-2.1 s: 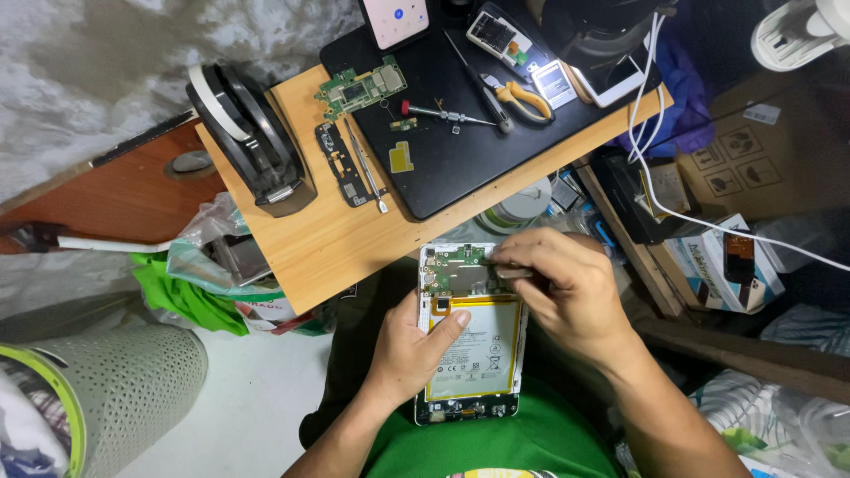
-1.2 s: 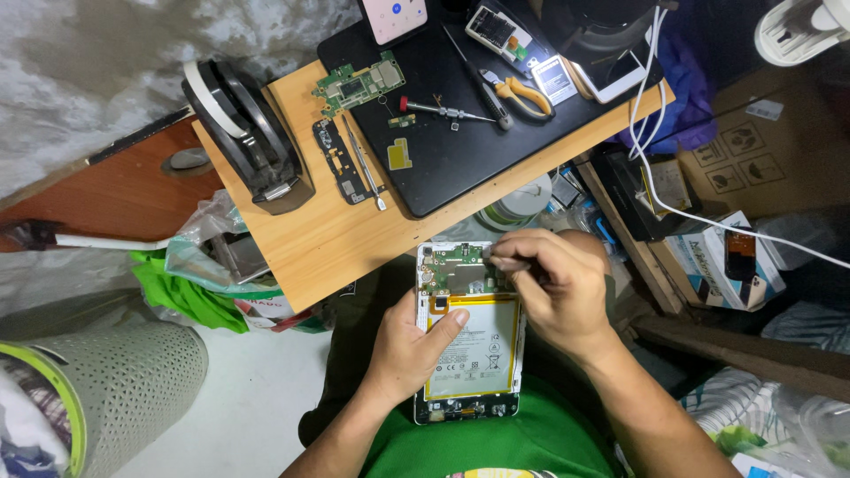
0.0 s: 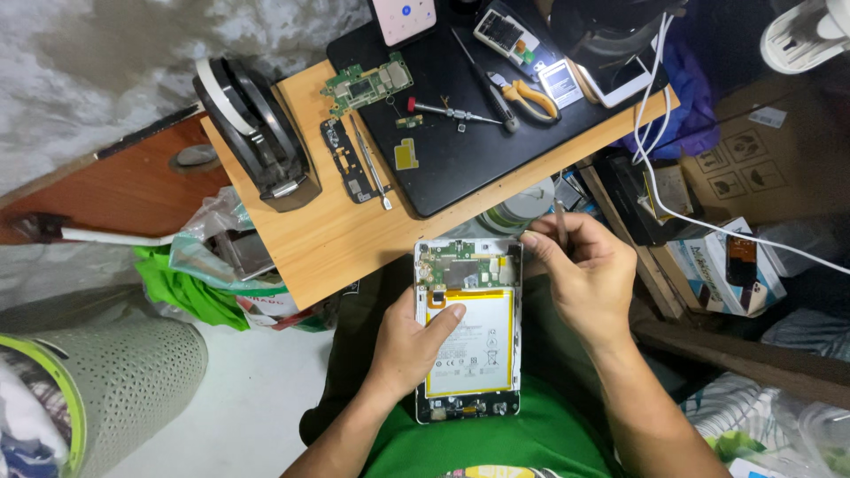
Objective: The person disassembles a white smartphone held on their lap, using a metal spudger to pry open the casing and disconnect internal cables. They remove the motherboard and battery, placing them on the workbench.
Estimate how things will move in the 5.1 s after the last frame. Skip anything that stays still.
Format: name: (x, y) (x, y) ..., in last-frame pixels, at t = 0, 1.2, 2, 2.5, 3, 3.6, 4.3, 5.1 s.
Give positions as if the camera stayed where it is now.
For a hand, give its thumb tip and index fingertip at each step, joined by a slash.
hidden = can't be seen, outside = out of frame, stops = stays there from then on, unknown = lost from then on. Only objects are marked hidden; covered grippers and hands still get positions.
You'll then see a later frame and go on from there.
opened white smartphone: (467, 331) (462, 329) (473, 333) (469, 330) (471, 330) (470, 331) (460, 348) (460, 343)
metal tweezers prying tool: (560, 226) (450, 104) (450, 258) (533, 272) (615, 285) (539, 301) (462, 333) (505, 293)
right hand: (531, 237)/(535, 223) (470, 106)/(461, 97) (452, 276)/(450, 242) (532, 214)/(513, 212) (576, 291)/(583, 273) (522, 306)/(503, 291) (469, 322)/(462, 291) (477, 329)/(472, 296)

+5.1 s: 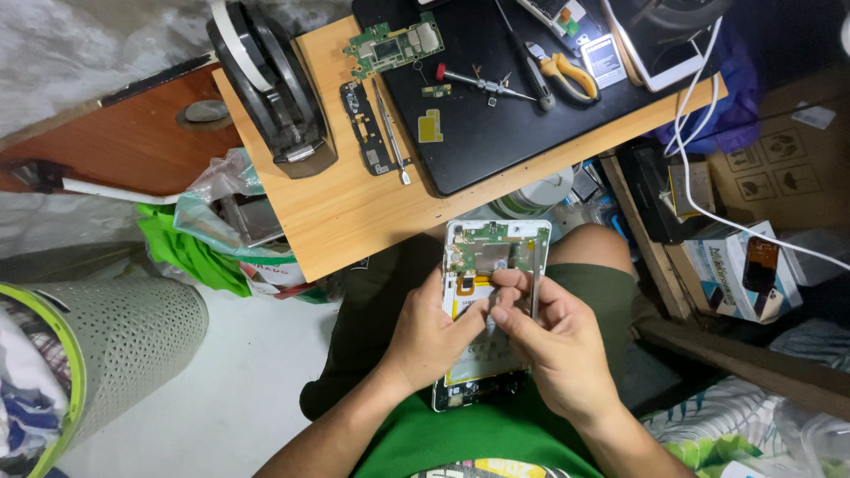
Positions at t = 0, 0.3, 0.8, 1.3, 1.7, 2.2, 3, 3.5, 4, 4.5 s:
metal tweezers prying tool: (535, 276) (508, 271) (495, 309) (741, 248) (680, 235) (665, 197) (670, 208) (640, 190) (619, 199) (607, 205)
left hand: (487, 303)/(478, 275) (482, 300)/(476, 273) (476, 284)/(481, 274) (472, 281)/(474, 265) (473, 283)/(475, 265) (476, 287)/(476, 267) (478, 290)/(479, 271) (483, 292)/(483, 277) (478, 291)/(444, 220) (479, 290)/(447, 215)
right hand: (503, 312)/(498, 276) (498, 305)/(506, 269) (497, 320)/(490, 285) (709, 247)/(655, 245) (625, 237)/(635, 226) (615, 219)/(617, 206) (614, 225)/(621, 213) (608, 214)/(605, 207) (603, 213)/(596, 211) (602, 217)/(592, 218)

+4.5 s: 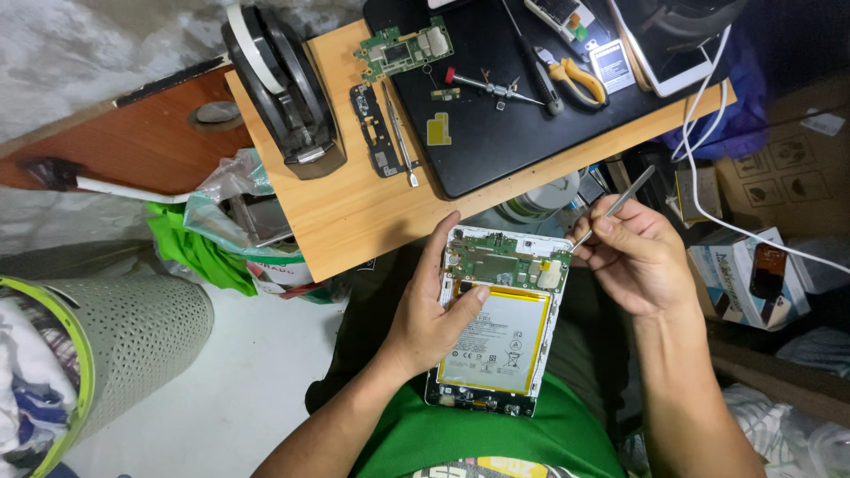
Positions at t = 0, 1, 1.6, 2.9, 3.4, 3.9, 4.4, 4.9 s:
metal tweezers prying tool: (614, 208) (615, 203) (566, 250) (371, 223) (358, 245) (427, 264) (517, 290) (485, 286)
green motherboard: (509, 264) (520, 264) (519, 259) (367, 186) (337, 210) stops
left hand: (483, 291)/(453, 216) (489, 284)/(479, 237) (488, 276)/(485, 226) (476, 288)/(474, 259) (464, 286)/(468, 264) (475, 298)/(441, 223) (486, 306)/(455, 218) (475, 314)/(460, 230)
right hand: (608, 220)/(599, 221) (606, 213)/(595, 209) (570, 267)/(567, 249) (405, 221)/(407, 213) (389, 242)/(387, 231) (600, 195)/(569, 197) (538, 303)/(546, 286) (482, 308)/(480, 291)

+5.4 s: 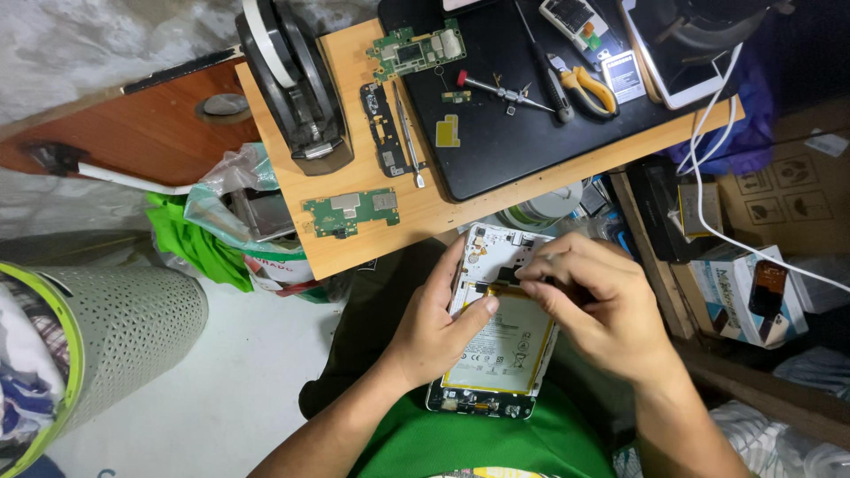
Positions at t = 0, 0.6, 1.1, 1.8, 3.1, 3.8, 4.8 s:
metal tweezers prying tool: (538, 279) (502, 285) (505, 289) (506, 292) (493, 282) (497, 302) (502, 317)
left hand: (493, 305)/(478, 233) (492, 313)/(472, 235) (489, 314)/(470, 234) (494, 307)/(470, 233) (493, 305)/(470, 229) (492, 310)/(470, 227) (493, 303)/(481, 214)
right hand: (533, 292)/(531, 276) (488, 300)/(496, 280) (484, 299)/(498, 281) (490, 296)/(491, 278) (486, 301)/(496, 281) (487, 293)/(504, 279) (506, 303)/(503, 282)

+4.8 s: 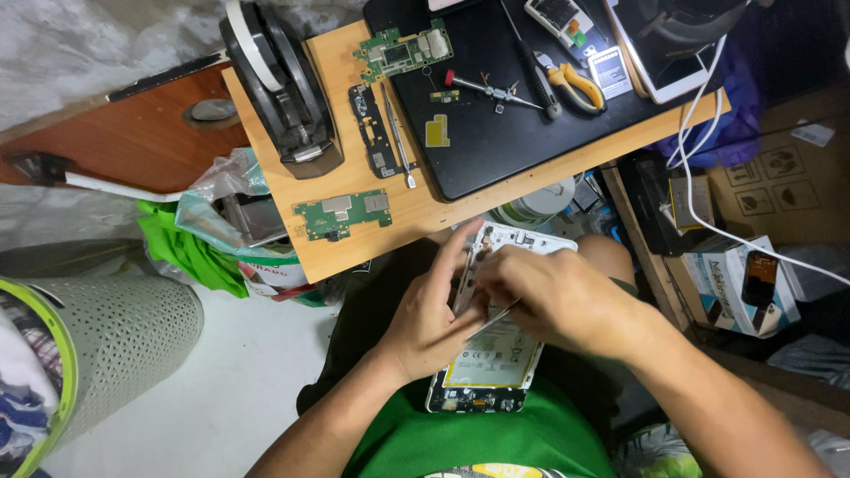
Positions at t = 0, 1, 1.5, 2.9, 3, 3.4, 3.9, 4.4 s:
metal tweezers prying tool: (495, 319) (501, 307) (509, 295) (357, 123) (352, 128) (346, 133) (367, 158) (367, 158)
left hand: (487, 304)/(472, 215) (494, 308)/(502, 226) (485, 292)/(498, 242) (470, 285)/(470, 278) (461, 288)/(468, 279) (454, 283)/(462, 277) (467, 286)/(468, 280) (474, 286)/(474, 277)
right hand: (500, 304)/(496, 283) (522, 301)/(510, 280) (517, 285)/(518, 274) (374, 143)/(388, 143) (360, 136)/(377, 140) (359, 149)/(367, 147) (526, 235)/(527, 208) (525, 267)/(526, 239)

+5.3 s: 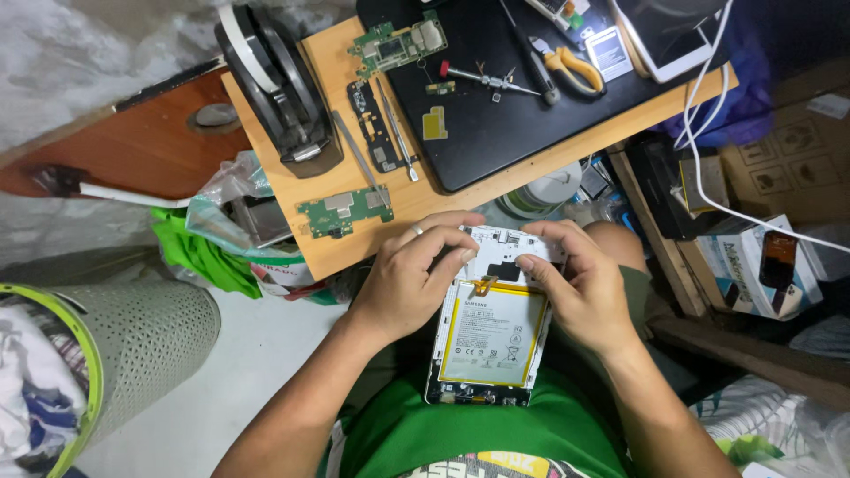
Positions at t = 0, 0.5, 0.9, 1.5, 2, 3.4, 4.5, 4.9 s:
left hand: (466, 249)/(467, 243) (483, 244)/(489, 236) (481, 235)/(490, 222) (497, 264)/(491, 239) (495, 262)/(488, 247) (498, 252)/(489, 205) (495, 236)/(491, 224) (502, 217)/(500, 212)
right hand: (524, 262)/(525, 234) (493, 276)/(499, 255) (494, 254)/(496, 243) (525, 232)/(514, 218) (517, 197)/(525, 193) (508, 208)/(516, 200) (506, 238)/(515, 225) (494, 256)/(501, 245)

